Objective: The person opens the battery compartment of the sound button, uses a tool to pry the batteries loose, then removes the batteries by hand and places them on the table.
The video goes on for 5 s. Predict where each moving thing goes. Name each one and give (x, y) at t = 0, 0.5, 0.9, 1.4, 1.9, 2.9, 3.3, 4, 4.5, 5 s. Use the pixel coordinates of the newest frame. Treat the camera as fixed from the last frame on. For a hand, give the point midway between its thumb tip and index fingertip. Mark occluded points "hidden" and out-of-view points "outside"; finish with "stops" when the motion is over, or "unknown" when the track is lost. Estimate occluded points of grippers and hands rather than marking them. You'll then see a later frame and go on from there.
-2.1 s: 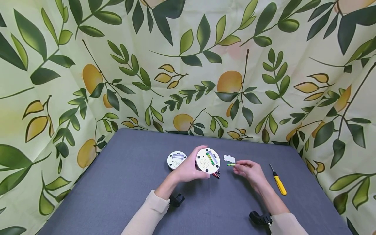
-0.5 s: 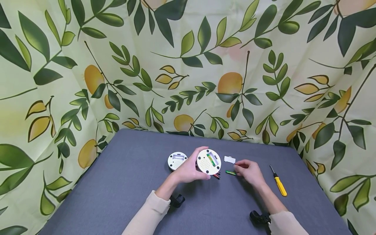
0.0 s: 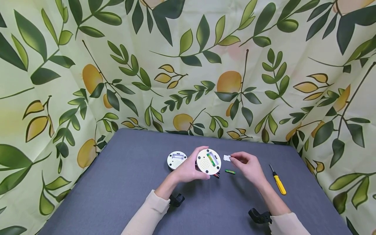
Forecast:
right hand: (233, 159) (227, 157) (222, 157) (217, 158) (214, 161) (214, 162) (214, 162) (213, 161) (214, 161) (217, 161)

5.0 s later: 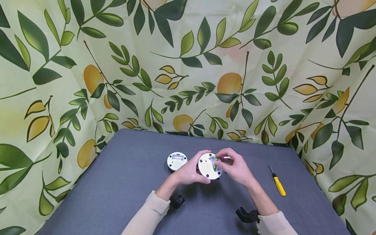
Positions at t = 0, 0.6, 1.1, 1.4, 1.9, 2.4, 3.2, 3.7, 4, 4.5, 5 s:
green battery: (216, 163) (217, 164) (219, 163) (222, 165) (229, 169) (231, 172) (230, 176) (230, 177) (230, 177) (230, 177) hidden
right hand: (218, 162) (221, 163) (223, 165) (226, 167) (234, 172) (236, 175) (236, 179) (237, 180) (237, 180) (233, 174) (223, 169)

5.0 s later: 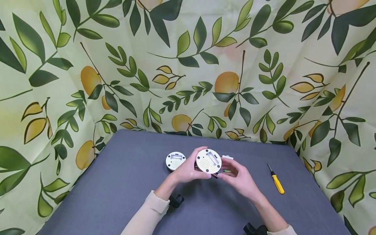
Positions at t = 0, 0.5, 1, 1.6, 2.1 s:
round sound button with white base: (209, 161) (215, 163) (221, 169) (219, 183) (219, 184)
left hand: (211, 162) (213, 164) (216, 171) (215, 185) (214, 187)
right hand: (221, 168) (223, 168) (229, 173) (228, 185) (228, 186)

